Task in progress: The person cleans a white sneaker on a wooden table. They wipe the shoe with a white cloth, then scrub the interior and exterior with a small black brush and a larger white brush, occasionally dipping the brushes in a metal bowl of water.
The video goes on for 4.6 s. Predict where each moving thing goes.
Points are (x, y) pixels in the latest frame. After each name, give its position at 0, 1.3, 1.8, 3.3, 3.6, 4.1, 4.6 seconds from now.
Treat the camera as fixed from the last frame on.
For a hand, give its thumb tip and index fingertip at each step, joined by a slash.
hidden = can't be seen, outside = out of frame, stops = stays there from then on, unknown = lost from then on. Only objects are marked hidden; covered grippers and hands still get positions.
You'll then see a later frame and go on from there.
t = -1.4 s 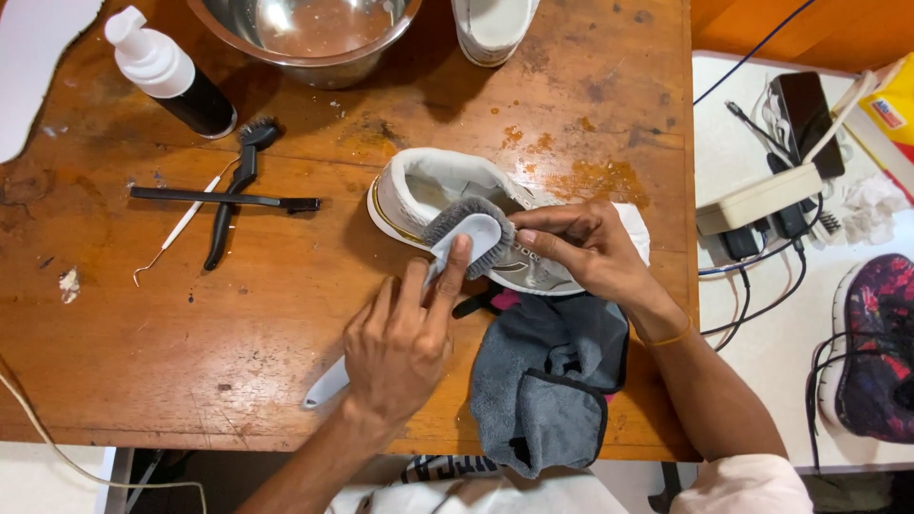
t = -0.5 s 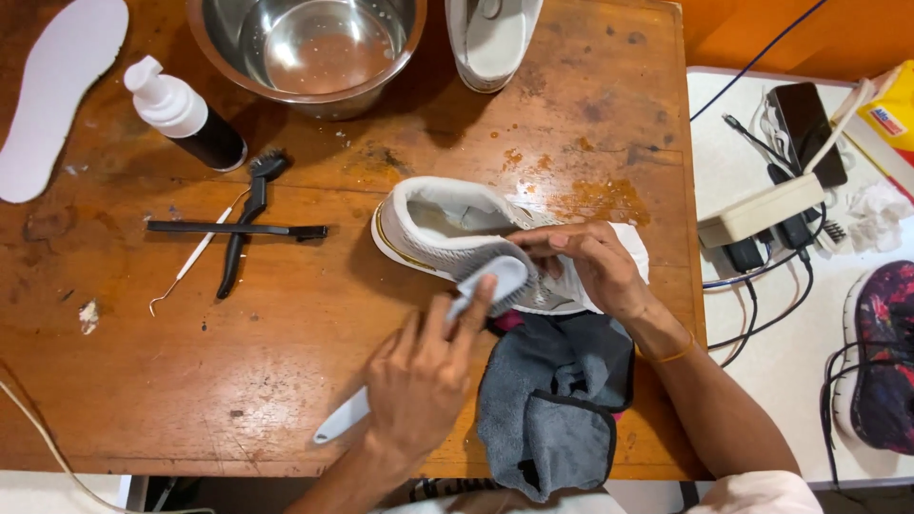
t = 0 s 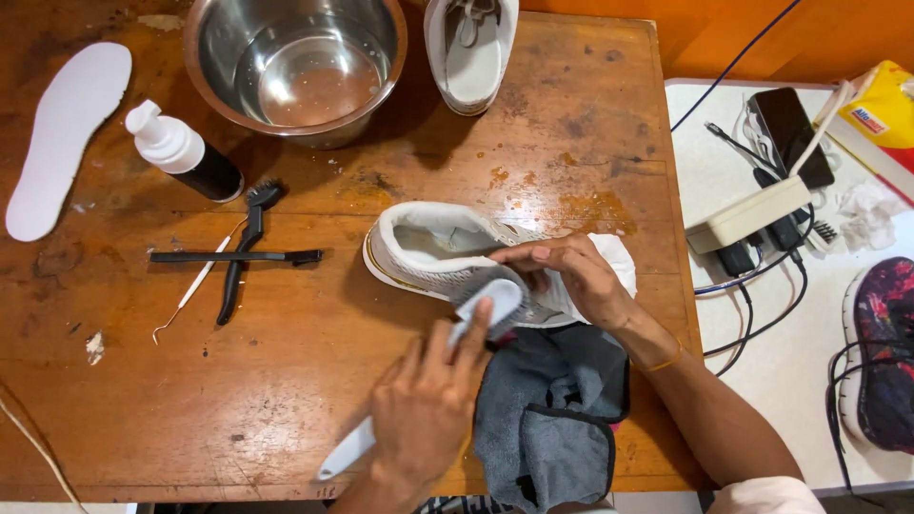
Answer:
white sneaker: (474, 263) (462, 264) (465, 262) (459, 263) (457, 264) (444, 267) (443, 271)
white brush with grey bristles: (450, 343) (445, 339) (458, 350) (441, 336) (419, 332) (406, 344) (417, 355)
left hand: (462, 364)/(484, 303) (460, 346)/(464, 306) (446, 385)/(482, 312) (441, 346)/(465, 303) (413, 350)/(438, 292) (415, 357)/(418, 311) (419, 365)/(441, 309)
right hand: (535, 250)/(494, 260) (518, 259)/(484, 256) (519, 261)/(482, 259) (517, 256)/(479, 258) (515, 256)/(481, 257) (506, 271)/(476, 266) (498, 269)/(467, 265)

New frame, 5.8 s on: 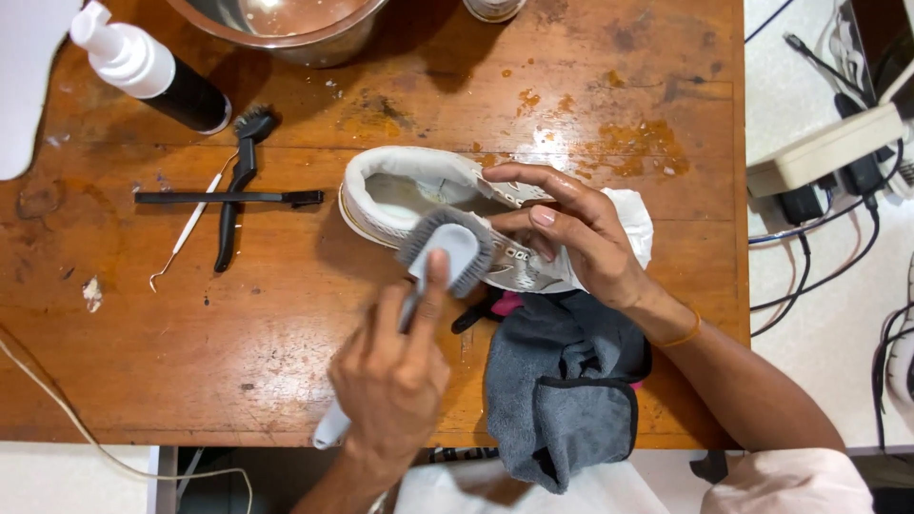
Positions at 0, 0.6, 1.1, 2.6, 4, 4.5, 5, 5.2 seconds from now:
white brush with grey bristles: (418, 297) (469, 323) (470, 323) (441, 301) (471, 314) (429, 316) (430, 323) (451, 328)
left hand: (411, 300)/(438, 265) (468, 342)/(506, 287) (469, 333)/(505, 289) (430, 315)/(471, 257) (474, 321)/(509, 281) (419, 344)/(435, 300) (421, 351)/(434, 304) (449, 353)/(467, 317)
right hand: (533, 210)/(488, 204) (540, 207)/(493, 224) (533, 211)/(489, 197) (540, 206)/(491, 193) (545, 203)/(495, 196) (536, 213)/(491, 197) (548, 283)/(497, 217) (530, 296)/(507, 206)

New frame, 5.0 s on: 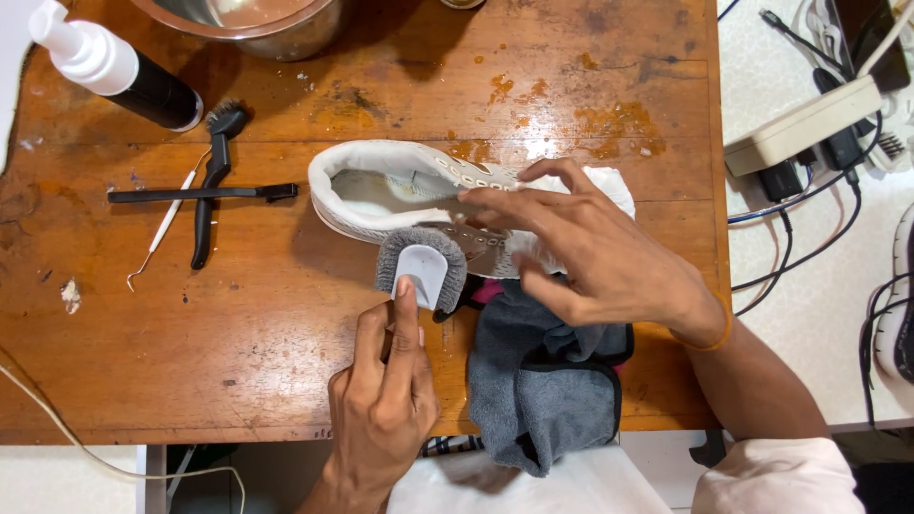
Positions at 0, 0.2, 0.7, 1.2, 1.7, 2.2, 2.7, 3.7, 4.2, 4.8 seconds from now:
white brush with grey bristles: (404, 307) (427, 312) (417, 280) (428, 278) (429, 286) (426, 276) (435, 289) (422, 276) (425, 283) (456, 310)
left hand: (398, 336)/(405, 288) (426, 338)/(440, 300) (414, 310)/(429, 261) (429, 307)/(442, 253) (440, 317)/(451, 262) (444, 314)/(455, 263) (440, 318)/(453, 266) (425, 301)/(440, 249) (430, 312)/(442, 259) (441, 328)/(469, 275)
right hand: (518, 262)/(462, 196) (505, 278)/(475, 187) (526, 266)/(492, 165) (527, 265)/(494, 168) (531, 256)/(485, 177) (525, 258)/(489, 178) (523, 257)/(485, 178) (523, 253)/(485, 180) (523, 254)/(486, 179) (515, 256)/(481, 180)

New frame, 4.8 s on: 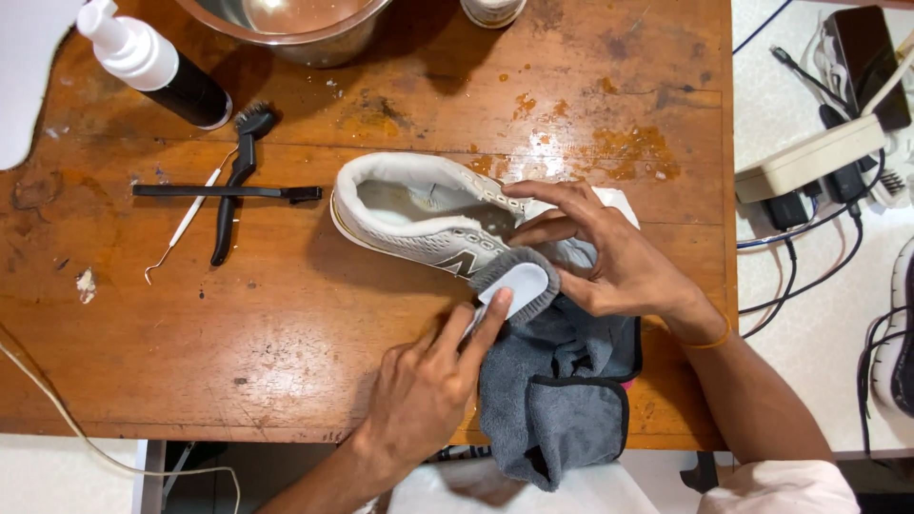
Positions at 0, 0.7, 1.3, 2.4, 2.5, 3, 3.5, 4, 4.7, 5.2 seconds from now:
white sneaker: (451, 220) (457, 218) (463, 210) (462, 221) (465, 220) (466, 235) (470, 233) (455, 275) (442, 264) (456, 267)
white brush with grey bristles: (474, 320) (477, 316) (457, 310) (381, 310) (354, 292) (336, 273) (356, 214) (334, 318) (369, 372) (452, 375)
crumpled white cloth: (617, 207) (617, 207) (617, 207) (617, 207) (617, 207) (585, 251) (584, 229) (547, 202) (391, 124) (391, 124)
left hand: (457, 336)/(490, 286) (466, 341)/(500, 298) (454, 337)/(483, 290) (392, 327)/(376, 276) (379, 318)/(330, 252) (368, 288)/(249, 210) (350, 239)/(342, 144) (344, 345)/(311, 256) (415, 371)/(320, 306) (488, 394)/(492, 356)
right hand: (538, 270)/(510, 195) (545, 278)/(510, 191) (547, 263)/(513, 185) (533, 275)/(505, 195) (528, 291)/(508, 199) (571, 272)/(553, 215) (571, 287)/(552, 261) (576, 246)/(545, 237) (489, 344)/(498, 316) (508, 311)/(501, 245)

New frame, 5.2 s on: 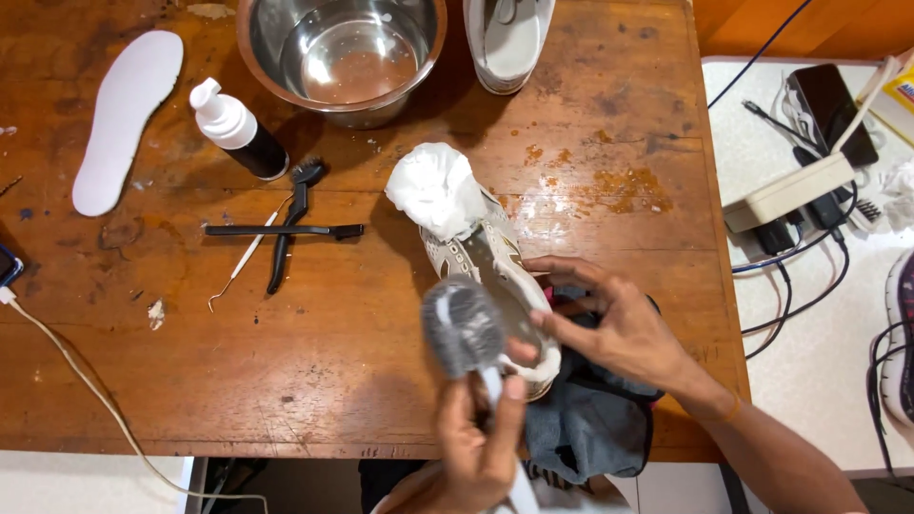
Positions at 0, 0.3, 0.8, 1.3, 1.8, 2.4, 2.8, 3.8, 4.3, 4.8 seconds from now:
white sneaker: (486, 278) (491, 282) (528, 274) (499, 258) (508, 259) (512, 253) (513, 249) (511, 238) (515, 242) (508, 236)
white brush with grey bristles: (486, 371) (407, 337) (416, 333) (426, 336) (444, 306) (481, 293) (480, 287) (482, 270) (468, 260) (463, 257)
left hand: (518, 386)/(519, 354) (427, 347)/(432, 342) (434, 350)/(441, 330) (444, 345)/(416, 292) (446, 327)/(441, 272) (496, 316)/(480, 261) (492, 308)/(483, 254) (479, 286)/(488, 235) (475, 284)/(468, 225) (469, 279)/(461, 223)
right hand: (530, 318)/(520, 264) (548, 289)/(525, 262) (577, 234)/(560, 211) (529, 289)/(536, 241) (517, 289)/(475, 239) (529, 282)/(471, 226) (537, 283)/(478, 210) (537, 270)/(482, 198) (539, 275)/(491, 187) (537, 272)/(490, 178)

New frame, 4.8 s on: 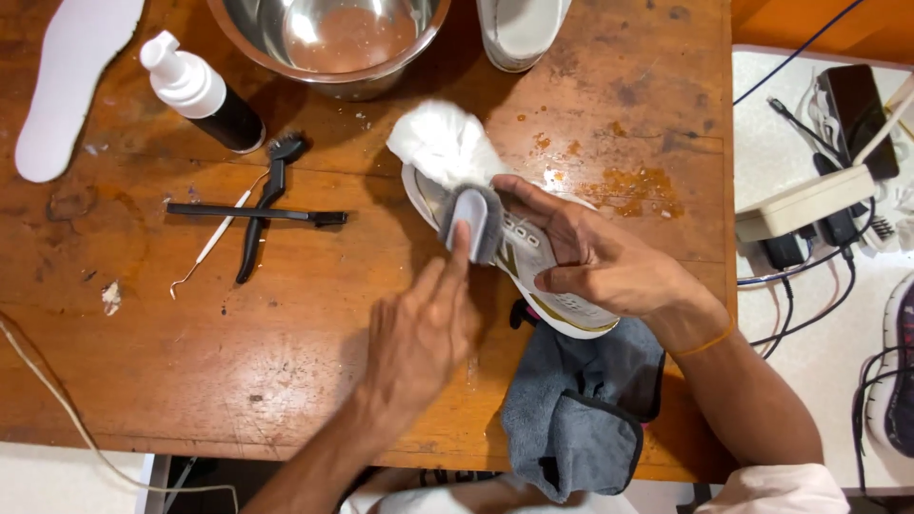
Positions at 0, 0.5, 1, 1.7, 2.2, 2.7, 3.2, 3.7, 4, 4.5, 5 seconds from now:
white brush with grey bristles: (457, 263) (468, 278) (471, 284) (467, 280) (467, 292) (449, 271) (443, 261) (471, 274) (480, 300) (486, 304) (495, 311)
left hand: (462, 285)/(458, 226) (465, 297)/(480, 241) (468, 306)/(484, 247) (464, 303)/(475, 243) (470, 312)/(474, 255) (450, 289)/(454, 233) (447, 283)/(443, 219) (475, 310)/(480, 249) (473, 331)/(491, 265) (484, 329)/(498, 267) (491, 341)/(507, 274)
right hand: (539, 289)/(494, 178) (542, 289)/(496, 183) (544, 288)/(496, 180) (540, 292)/(490, 186) (532, 294)/(481, 188) (535, 292)/(477, 184) (536, 291)/(481, 185) (533, 291)/(488, 186) (536, 296)/(485, 179) (524, 297)/(475, 182) (532, 296)/(493, 176)

